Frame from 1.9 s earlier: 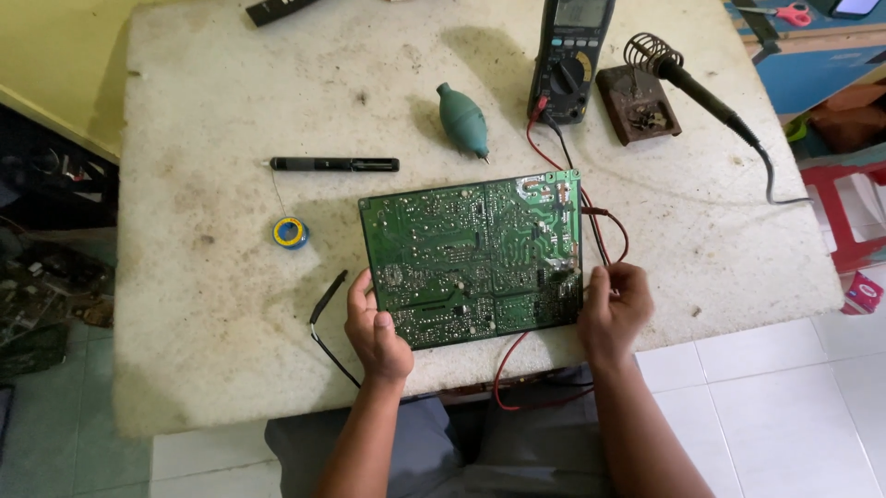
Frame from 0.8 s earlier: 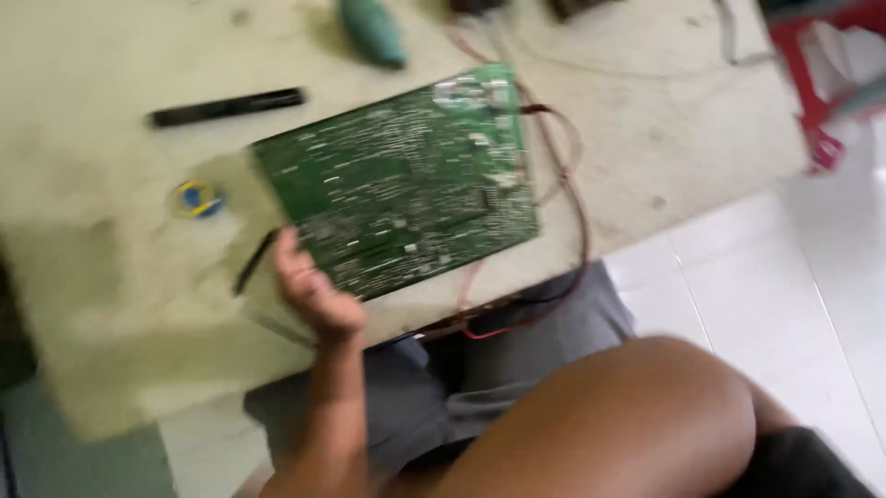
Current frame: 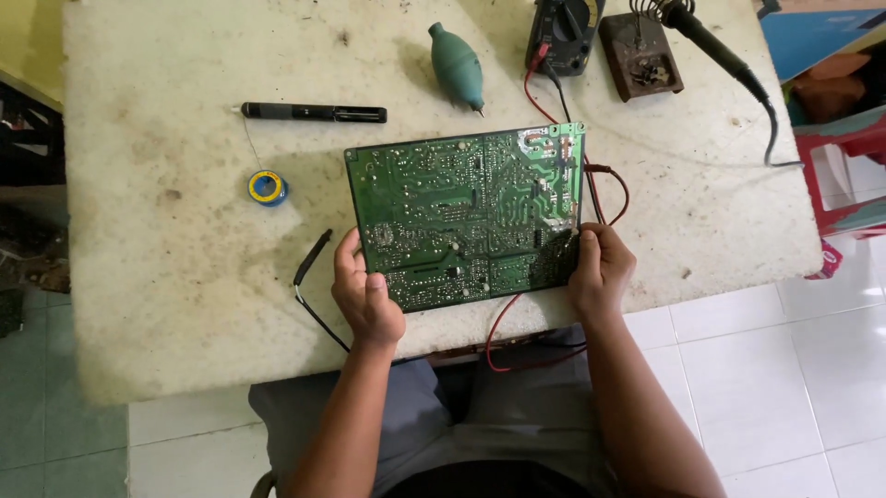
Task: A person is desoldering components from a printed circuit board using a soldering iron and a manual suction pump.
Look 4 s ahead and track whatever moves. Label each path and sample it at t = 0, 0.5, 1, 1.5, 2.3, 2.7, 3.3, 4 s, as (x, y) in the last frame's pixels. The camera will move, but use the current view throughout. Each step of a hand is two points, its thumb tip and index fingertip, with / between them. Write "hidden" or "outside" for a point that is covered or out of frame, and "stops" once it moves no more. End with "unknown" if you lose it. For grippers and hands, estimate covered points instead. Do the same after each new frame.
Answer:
right hand: (591, 235)/(576, 234) (587, 243)/(576, 235) (590, 245)/(577, 235) (588, 245)/(577, 236) (588, 244)/(577, 235) (589, 243)/(578, 235) (588, 243)/(577, 234) (688, 204)/(683, 192)

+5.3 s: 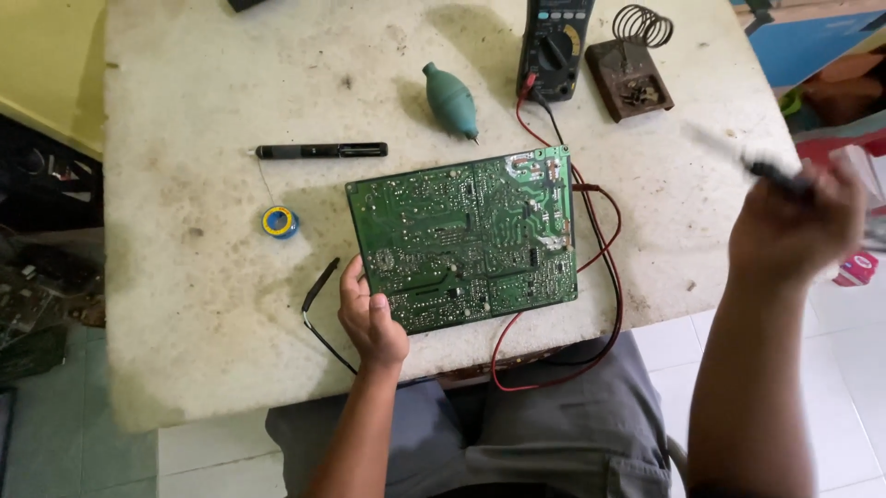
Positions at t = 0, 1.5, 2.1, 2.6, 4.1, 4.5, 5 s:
black soldering iron: (782, 177) (642, 265) (640, 264) (640, 264) (657, 274) stops
right hand: (826, 186)/(836, 178) (639, 265)/(650, 264) (638, 264)/(649, 263) (637, 263)/(647, 262) (653, 277)/(667, 277) (649, 279)/(669, 283) (648, 279)/(667, 284)

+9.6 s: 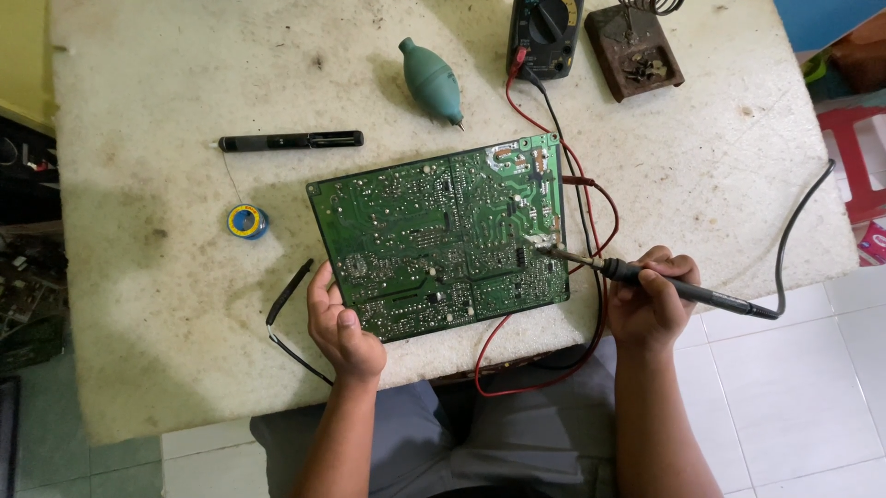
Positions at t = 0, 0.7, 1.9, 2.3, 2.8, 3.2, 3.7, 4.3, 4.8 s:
black soldering iron: (656, 281) (655, 280) (654, 275) (649, 268) stops
right hand: (642, 276)/(659, 277) (642, 276)/(659, 276) (658, 278)/(658, 267) (650, 272)/(657, 261) stops

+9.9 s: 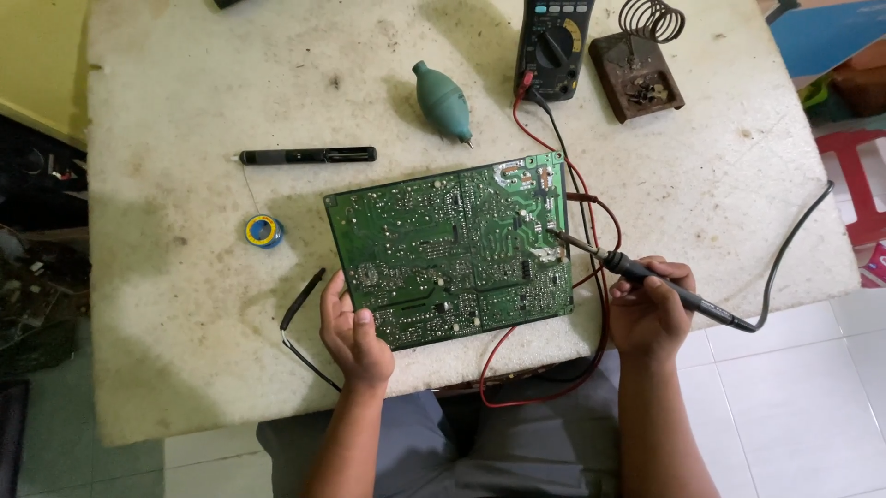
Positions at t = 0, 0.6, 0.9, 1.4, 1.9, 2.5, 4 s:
black soldering iron: (649, 279) (648, 278) (651, 277) (607, 235) (600, 238) stops
right hand: (650, 281)/(656, 271) (649, 281)/(657, 271) (654, 280)/(658, 267) (614, 249)/(623, 235) (609, 253)/(617, 236) stops

